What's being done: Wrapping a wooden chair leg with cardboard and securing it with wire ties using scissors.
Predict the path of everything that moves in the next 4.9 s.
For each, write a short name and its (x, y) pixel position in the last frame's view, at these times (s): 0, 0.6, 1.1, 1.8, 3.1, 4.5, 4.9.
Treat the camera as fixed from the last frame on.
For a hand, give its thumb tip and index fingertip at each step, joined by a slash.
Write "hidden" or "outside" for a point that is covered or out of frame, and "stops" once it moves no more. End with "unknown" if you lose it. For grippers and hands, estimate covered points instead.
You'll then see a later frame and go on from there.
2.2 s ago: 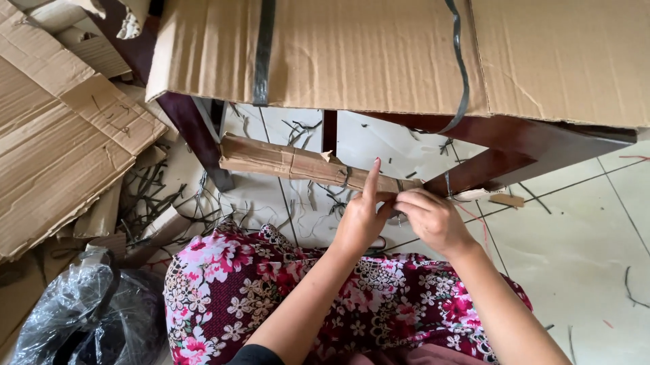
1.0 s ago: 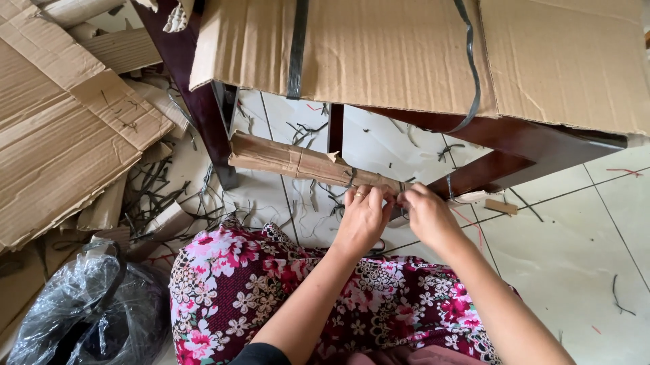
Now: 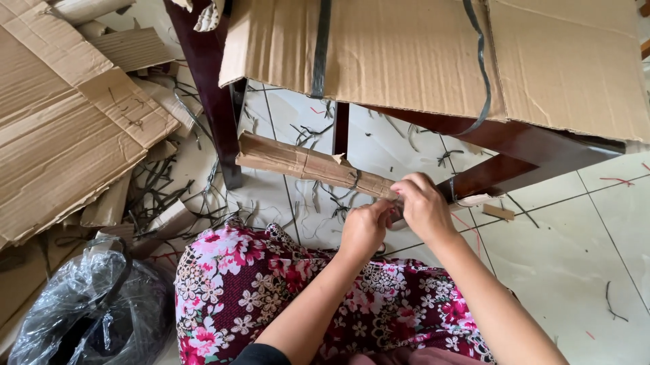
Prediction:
short black tie: (398, 204) (399, 203) (400, 195) (401, 196) (409, 193) (405, 196) (403, 194)
left hand: (387, 213)/(394, 210) (392, 236)/(397, 241) (399, 200)/(400, 203) (400, 196)/(394, 205) (399, 197)/(399, 194) (398, 193)/(394, 198) (395, 195)/(399, 176)
right hand: (402, 190)/(395, 190) (403, 179)/(397, 183) (399, 183)/(396, 182) (407, 204)/(403, 198) (408, 196)/(411, 188) (396, 203)/(400, 186) (402, 198)/(403, 200)

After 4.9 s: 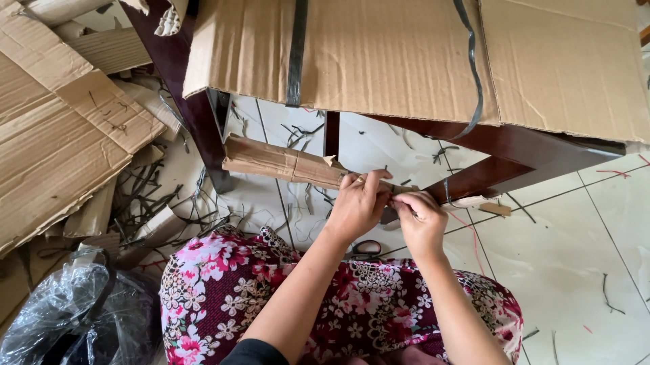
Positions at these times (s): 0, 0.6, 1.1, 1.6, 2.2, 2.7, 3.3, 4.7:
black-handled scissors: (362, 249) (362, 249) (362, 249) (362, 249) (362, 249) (362, 249) (362, 249) (415, 266)
left hand: (385, 195)/(388, 176) (380, 208)/(383, 165) (383, 205)/(380, 180) (383, 204)/(379, 186) (386, 201)/(381, 196) (385, 197)/(379, 194) (379, 228)/(373, 229) (386, 214)/(389, 179)
right hand: (393, 198)/(393, 201) (391, 199)/(395, 196) (391, 192)/(392, 195) (393, 193)/(391, 196) (395, 195)/(389, 193) (399, 194)/(395, 190) (398, 197)/(391, 194) (420, 291)/(411, 285)

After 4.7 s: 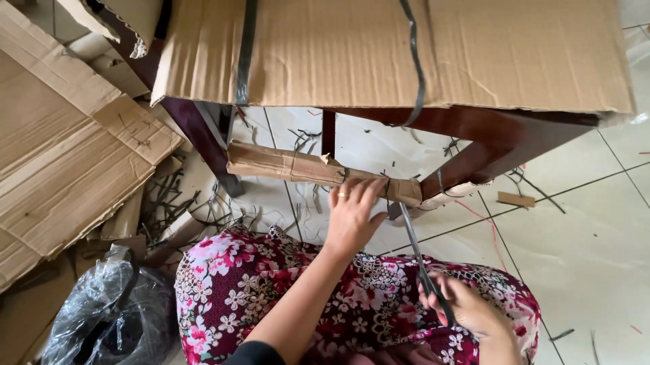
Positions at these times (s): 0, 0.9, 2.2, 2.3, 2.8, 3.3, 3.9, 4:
black-handled scissors: (421, 266) (418, 261) (401, 259) (404, 263) (369, 243) stops
black plastic strip scrap: hidden hidden hidden hidden hidden (320, 204) (330, 232) (332, 238)
left hand: (385, 212)/(382, 176) (389, 200)/(389, 195) (359, 195)/(363, 197) (349, 204)/(354, 207) (335, 276)/(334, 277) (350, 277)/(343, 275) (292, 230)/(313, 211) (308, 236)/(313, 210)
right hand: (428, 292)/(421, 287) (423, 286)/(411, 296) (409, 279)/(411, 292) (408, 276)/(404, 284) (402, 256)/(397, 248) (312, 208)/(321, 200) (337, 241)/(332, 236) (344, 235)/(341, 230)

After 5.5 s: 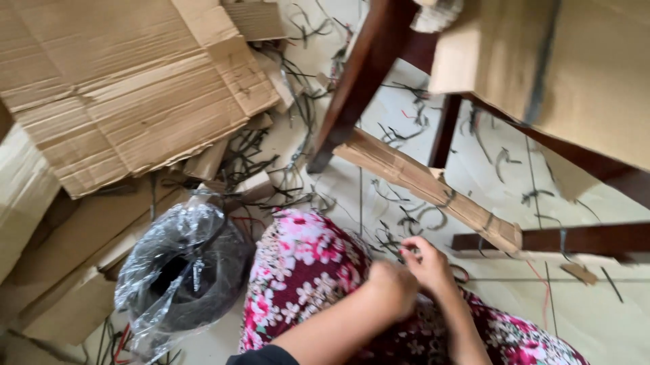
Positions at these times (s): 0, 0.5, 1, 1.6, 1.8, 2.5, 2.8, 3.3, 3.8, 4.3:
black-handled scissors: (457, 274) (457, 274) (457, 274) (457, 274) (453, 272) (442, 269) (437, 267) (425, 265) (447, 322) (455, 321)
long black plastic strip: (298, 152) (303, 173) (336, 201) (373, 222) (407, 254) (472, 262) (472, 261) (462, 258) (457, 246) (462, 253)
right hand: (403, 254)/(403, 244) (310, 202)/(299, 185) (376, 224)/(366, 225) (421, 289)/(418, 286) (464, 296)/(452, 275) (434, 281)/(430, 283) (435, 277)/(429, 262) (421, 282)/(430, 282) (467, 348)/(436, 346) (477, 363)/(440, 347)

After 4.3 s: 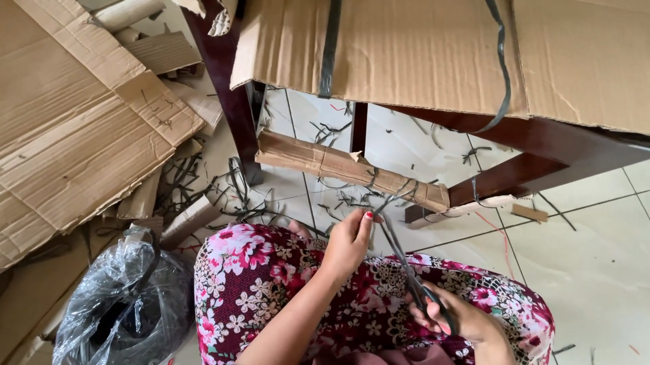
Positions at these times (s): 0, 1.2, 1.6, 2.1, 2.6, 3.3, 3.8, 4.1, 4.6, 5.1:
black-handled scissors: (410, 274) (423, 242) (410, 236) (449, 224) (380, 258) (437, 228) (382, 267) (391, 258) (394, 260) (402, 259)
long black plastic strip: (380, 208) (394, 228) (397, 239) (389, 232) (401, 227) (399, 225) (365, 191) (372, 199) (390, 224) (390, 224)
left hand: (370, 217)/(379, 223) (385, 232)/(392, 224) (388, 238)/(402, 207) (350, 233)/(354, 236) (377, 235)/(383, 232) (377, 225)/(384, 221) (362, 197)/(363, 195) (374, 205)/(367, 204) (383, 230)/(360, 171) (386, 231)/(364, 170)
right hand: (432, 306)/(406, 302) (412, 262)/(419, 258) (394, 249)/(402, 244) (452, 237)/(458, 239) (384, 248)/(392, 240) (424, 226)/(433, 226) (373, 281)/(372, 286) (406, 285)/(371, 274) (395, 281)/(392, 287) (416, 283)/(403, 293)

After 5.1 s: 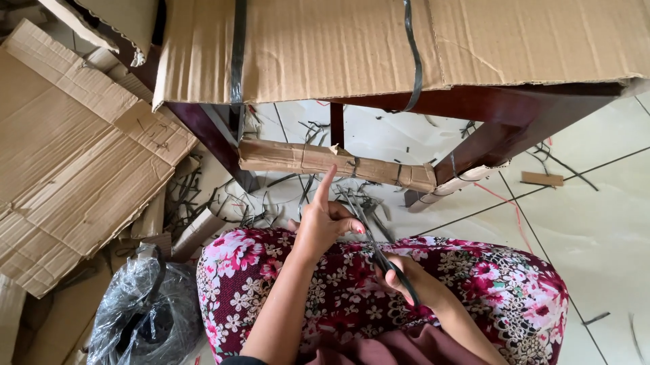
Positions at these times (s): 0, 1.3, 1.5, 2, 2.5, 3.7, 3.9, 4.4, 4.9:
black-handled scissors: (376, 251) (402, 230) (438, 211) (403, 234) (404, 260) (402, 258) (403, 258) (414, 252) (409, 226)
long black plastic strip: (364, 217) (380, 235) (364, 218) (365, 205) (344, 192) (355, 216) (355, 219) (357, 218) (353, 209)
left hand: (360, 225)/(331, 167) (373, 238)/(377, 212) (353, 221)/(356, 217) (353, 213)/(359, 200) (338, 206)/(345, 185) (360, 237)/(377, 206) (358, 239)/(377, 208) (355, 228)/(368, 196) (355, 236)/(354, 174)
right hand: (392, 275)/(389, 285) (401, 236)/(405, 230) (436, 220)/(441, 219) (391, 251)/(398, 247) (408, 269)/(402, 270) (423, 271)/(412, 290) (431, 268)/(416, 283) (435, 256)/(426, 285) (427, 251)/(433, 234)

